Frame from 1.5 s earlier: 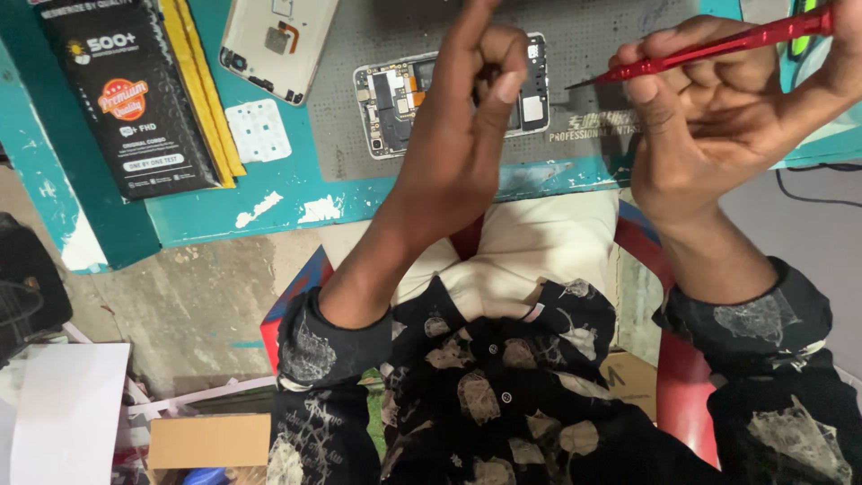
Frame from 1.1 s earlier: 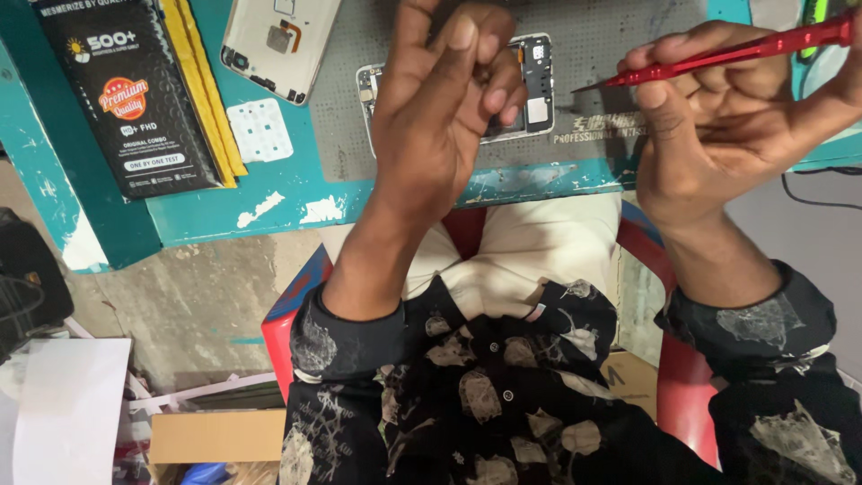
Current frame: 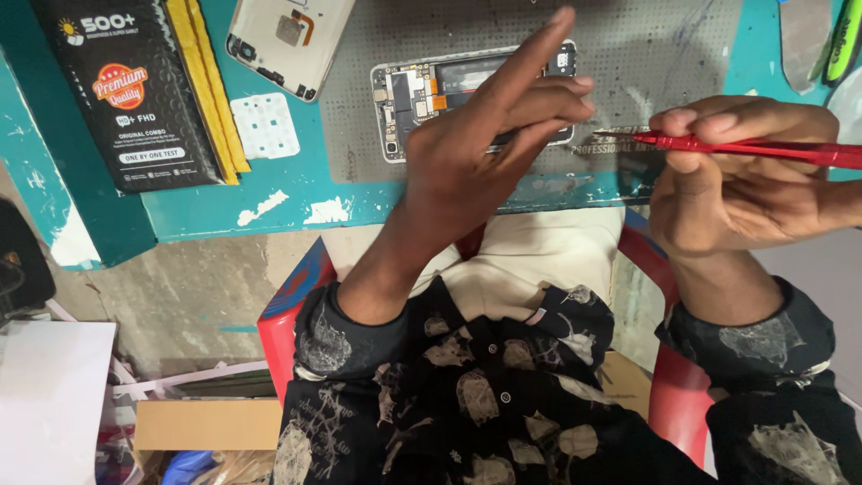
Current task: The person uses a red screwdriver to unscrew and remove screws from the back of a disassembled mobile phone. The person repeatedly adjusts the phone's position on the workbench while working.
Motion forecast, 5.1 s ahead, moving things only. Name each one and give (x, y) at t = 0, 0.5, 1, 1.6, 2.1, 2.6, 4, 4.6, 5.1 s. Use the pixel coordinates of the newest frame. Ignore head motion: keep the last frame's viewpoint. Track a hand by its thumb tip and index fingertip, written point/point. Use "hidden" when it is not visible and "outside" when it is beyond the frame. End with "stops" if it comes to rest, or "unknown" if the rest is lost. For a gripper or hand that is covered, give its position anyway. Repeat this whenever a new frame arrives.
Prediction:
red screwdriver: (748, 148) (753, 149) (746, 163) (741, 179) (737, 193) (724, 223) (692, 74) (695, 70) (688, 57)
left hand: (576, 121)/(566, 18) (564, 127)/(530, 4) (602, 166)/(598, 64) (586, 188)/(565, 142) (584, 187)/(556, 141) (576, 185)/(576, 151) (528, 98)/(559, 30) (523, 97)/outside (513, 97)/outside
right hand: (683, 133)/outside (689, 143)/outside (693, 149)/outside (675, 161)/(855, 166) (664, 157)/(728, 141) (638, 194)/(848, 268) (637, 82)/(774, 73) (642, 83)/(788, 68) (629, 77)/(790, 37)

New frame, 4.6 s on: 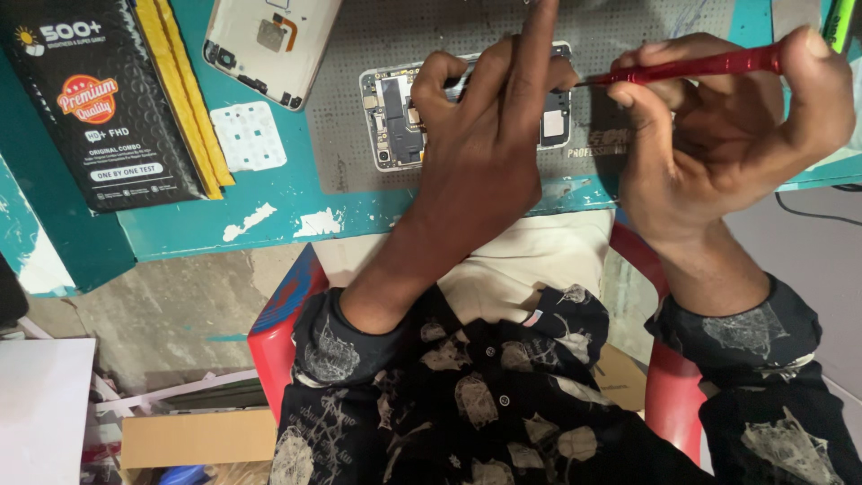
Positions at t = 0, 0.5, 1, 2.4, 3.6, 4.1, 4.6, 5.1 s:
red screwdriver: (691, 67) (683, 54) (672, 54) (634, 65) (637, 42) (644, 43) stops
left hand: (512, 97)/outside (502, 97)/outside (501, 92)/outside (563, 124)/(551, 11) (557, 123)/(534, 30) (559, 121)/(537, 27) (560, 123)/(538, 29) (559, 126)/(539, 35)
right hand: (634, 80)/(793, 66) (621, 74)/(794, 33) (615, 76)/(775, 36) (590, 90)/(710, 24) (593, 60)/(712, 0) (588, 77)/(717, 6) (593, 78)/(706, 8) (596, 74)/(728, 8)

